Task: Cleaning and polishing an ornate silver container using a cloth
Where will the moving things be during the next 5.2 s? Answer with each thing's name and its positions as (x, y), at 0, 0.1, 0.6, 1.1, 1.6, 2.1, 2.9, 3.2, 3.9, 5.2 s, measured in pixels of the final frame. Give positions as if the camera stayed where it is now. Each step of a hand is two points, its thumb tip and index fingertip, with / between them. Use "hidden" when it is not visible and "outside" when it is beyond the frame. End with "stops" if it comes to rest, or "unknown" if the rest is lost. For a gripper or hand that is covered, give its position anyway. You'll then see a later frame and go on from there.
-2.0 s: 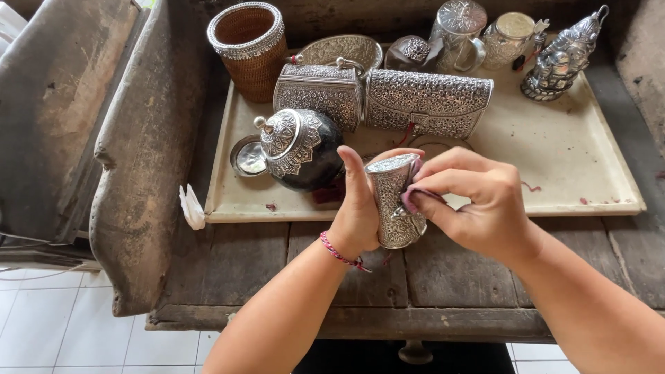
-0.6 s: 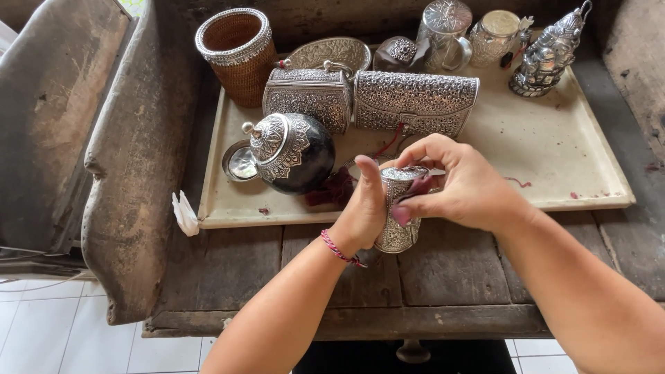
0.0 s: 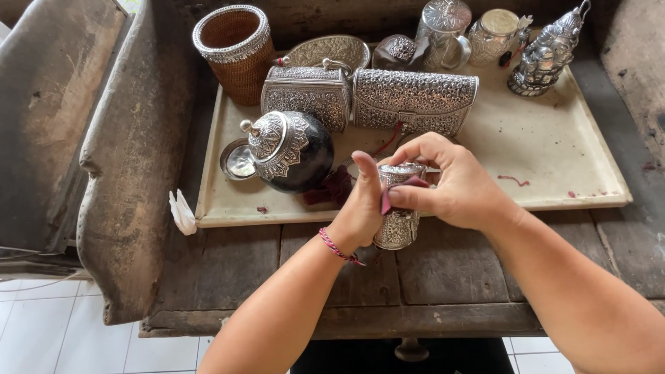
small ornate silver container: (398, 208) (396, 208) (391, 199) (391, 193) (375, 173) (385, 181) (397, 173) (404, 183) (405, 186) (375, 161)
maroon polishing cloth: (398, 193) (407, 193) (411, 173) (398, 168) (402, 178) (397, 195) (421, 154) (418, 161) (439, 165) (393, 181)
left hand: (357, 155)/(418, 164) (352, 150)/(424, 152) (347, 153)/(411, 149) (347, 145)/(399, 134) (321, 146)/(367, 124) (356, 158)/(379, 133) (390, 165)/(380, 136) (404, 171)/(401, 146) (391, 165)/(400, 152) (347, 144)/(366, 134)
right hand: (387, 198)/(390, 161) (393, 197)/(391, 167) (392, 172)/(395, 155) (395, 165)/(392, 140) (404, 177)/(404, 163) (392, 172)/(405, 151) (416, 159)/(431, 145) (412, 174)/(422, 142) (428, 166)/(424, 146) (402, 176)/(405, 167)

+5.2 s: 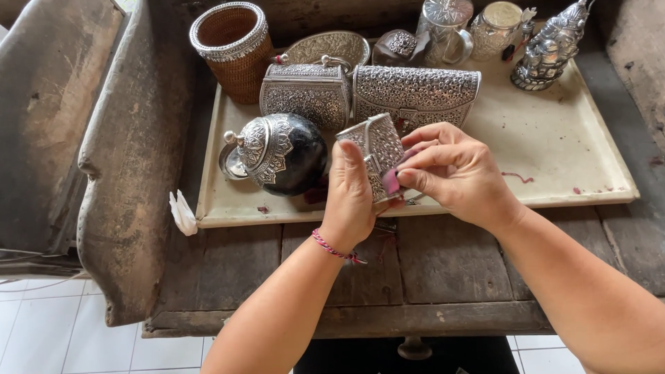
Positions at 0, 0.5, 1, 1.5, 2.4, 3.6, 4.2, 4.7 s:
small ornate silver container: (374, 159) (371, 156) (379, 158) (397, 171) (403, 185) (384, 176) (389, 181) (391, 178)
maroon polishing cloth: (393, 180) (398, 175) (402, 179) (410, 166) (422, 163) (416, 178) (416, 194) (415, 201)
left hand: (346, 143)/(365, 131) (349, 150)/(359, 125) (351, 154)/(362, 128) (370, 162)/(384, 137) (403, 172)/(399, 151) (366, 141)/(393, 145) (370, 142)/(401, 161) (377, 143)/(393, 155)
right hand: (402, 174)/(404, 166) (390, 179)/(412, 147) (391, 184)/(415, 142) (405, 168)/(432, 133) (417, 164)/(420, 144) (415, 177)/(421, 144) (408, 194)/(405, 131) (399, 210)/(389, 118)

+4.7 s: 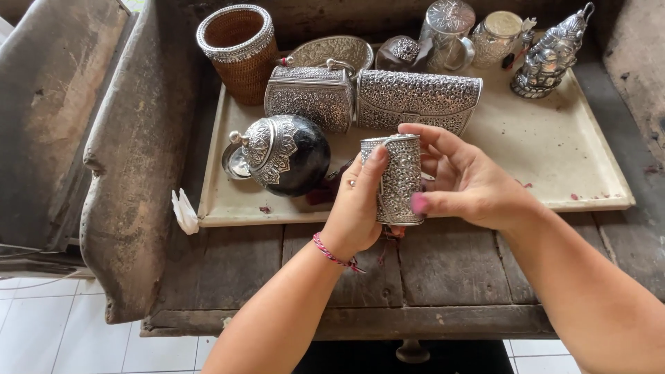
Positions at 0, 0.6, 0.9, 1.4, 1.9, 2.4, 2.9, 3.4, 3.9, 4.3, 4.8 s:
small ornate silver container: (395, 180) (395, 178) (396, 182) (401, 185) (410, 192) (412, 195) (409, 197) (401, 194) (387, 174) (376, 163) (363, 148)
maroon polishing cloth: (419, 203) (405, 219) (418, 218) (411, 179) (446, 177) (449, 182) (443, 175) (418, 174) (410, 193) (410, 203) (414, 242)
left hand: (382, 145)/(397, 157) (386, 154)/(393, 142) (382, 148)/(394, 150) (383, 162)/(397, 156) (403, 176)/(410, 165) (402, 172)/(412, 161) (391, 162)/(415, 163) (387, 149)/(422, 175) (357, 139)/(404, 159) (342, 134)/(385, 151) (338, 133)/(351, 128)
right hand: (403, 212)/(395, 121) (396, 223)/(397, 127) (405, 228)/(396, 135) (408, 178)/(409, 144) (443, 177)/(423, 153) (437, 177)/(429, 154) (429, 178)/(426, 153) (421, 171)/(421, 148) (411, 165)/(414, 129) (404, 174)/(397, 140) (423, 253)/(410, 229)

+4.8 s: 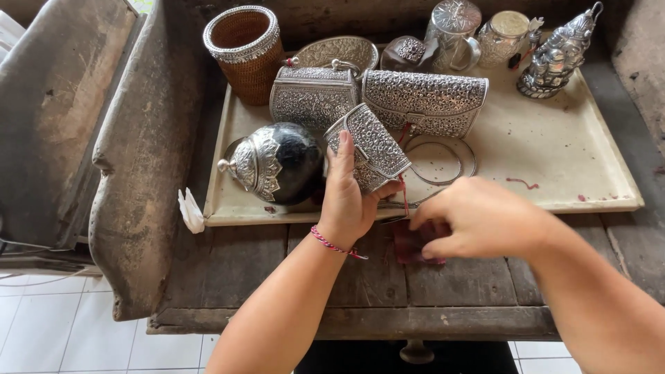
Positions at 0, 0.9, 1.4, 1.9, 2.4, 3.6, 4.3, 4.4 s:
small ornate silver container: (368, 149) (383, 147) (395, 160) (399, 158) (402, 164) (421, 181) (424, 188) (423, 188)
maroon polishing cloth: (418, 242) (423, 169) (413, 172) (418, 184) (414, 166) (422, 180) (433, 169) (439, 171)
left hand: (343, 134)/(355, 128) (365, 136)/(375, 135) (368, 142)/(379, 134) (404, 174)/(380, 133) (415, 193)/(389, 133) (423, 205)/(418, 142) (426, 209)/(430, 158) (424, 212)/(431, 169)
right hand: (427, 253)/(415, 230) (429, 186)/(432, 185) (416, 183)/(416, 173) (412, 188)/(425, 115) (417, 173)/(426, 134) (428, 182)/(425, 168) (427, 175)/(430, 159) (435, 176)/(431, 147)

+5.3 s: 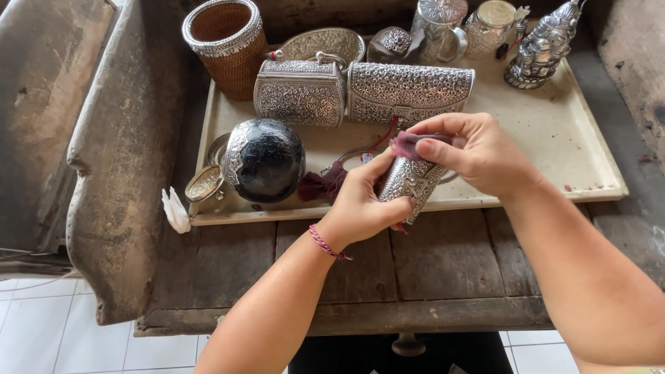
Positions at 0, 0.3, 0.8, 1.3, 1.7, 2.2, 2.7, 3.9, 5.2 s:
small ornate silver container: (412, 182) (403, 174) (397, 165) (384, 165) (382, 163) (380, 162) (385, 168) (396, 166) (403, 179)
maroon polishing cloth: (415, 144) (431, 155) (424, 146) (397, 157) (401, 163) (401, 143) (437, 125) (399, 202) (432, 150)
left hand: (413, 201)/(410, 141) (405, 192)/(400, 134) (398, 185)/(389, 126) (376, 154)/(376, 124) (365, 150)/(368, 122) (357, 136)/(379, 126) (358, 135)/(395, 142) (378, 140)/(393, 132) (386, 151)/(398, 137)
right hand: (417, 146)/(406, 131) (432, 161)/(417, 134) (427, 142)/(428, 128) (400, 157)/(417, 143) (388, 180)/(398, 114) (397, 165)/(396, 114) (440, 131)/(416, 128) (403, 210)/(391, 120) (429, 147)/(411, 134)

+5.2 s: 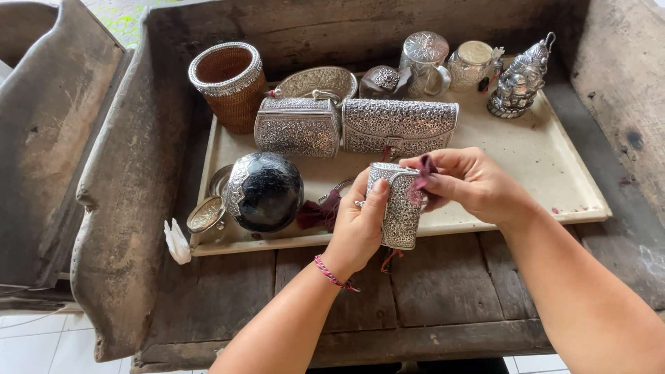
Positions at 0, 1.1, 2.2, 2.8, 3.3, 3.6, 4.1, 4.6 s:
maroon polishing cloth: (423, 179) (399, 166) (384, 186) (392, 174) (387, 171) (407, 172) (401, 198) (404, 194)
left hand: (380, 180)/(391, 167) (359, 163)/(397, 178) (368, 166)/(400, 169) (371, 170)/(405, 173) (369, 164)/(407, 171) (357, 163)/(403, 174) (362, 161)/(407, 170) (363, 170)/(404, 180)
right hand: (420, 176)/(403, 164) (403, 173)/(394, 162) (383, 190)/(381, 155) (400, 185)/(395, 175) (398, 185)/(397, 176) (402, 184)/(391, 171) (394, 213)/(391, 170) (397, 203)/(383, 163)

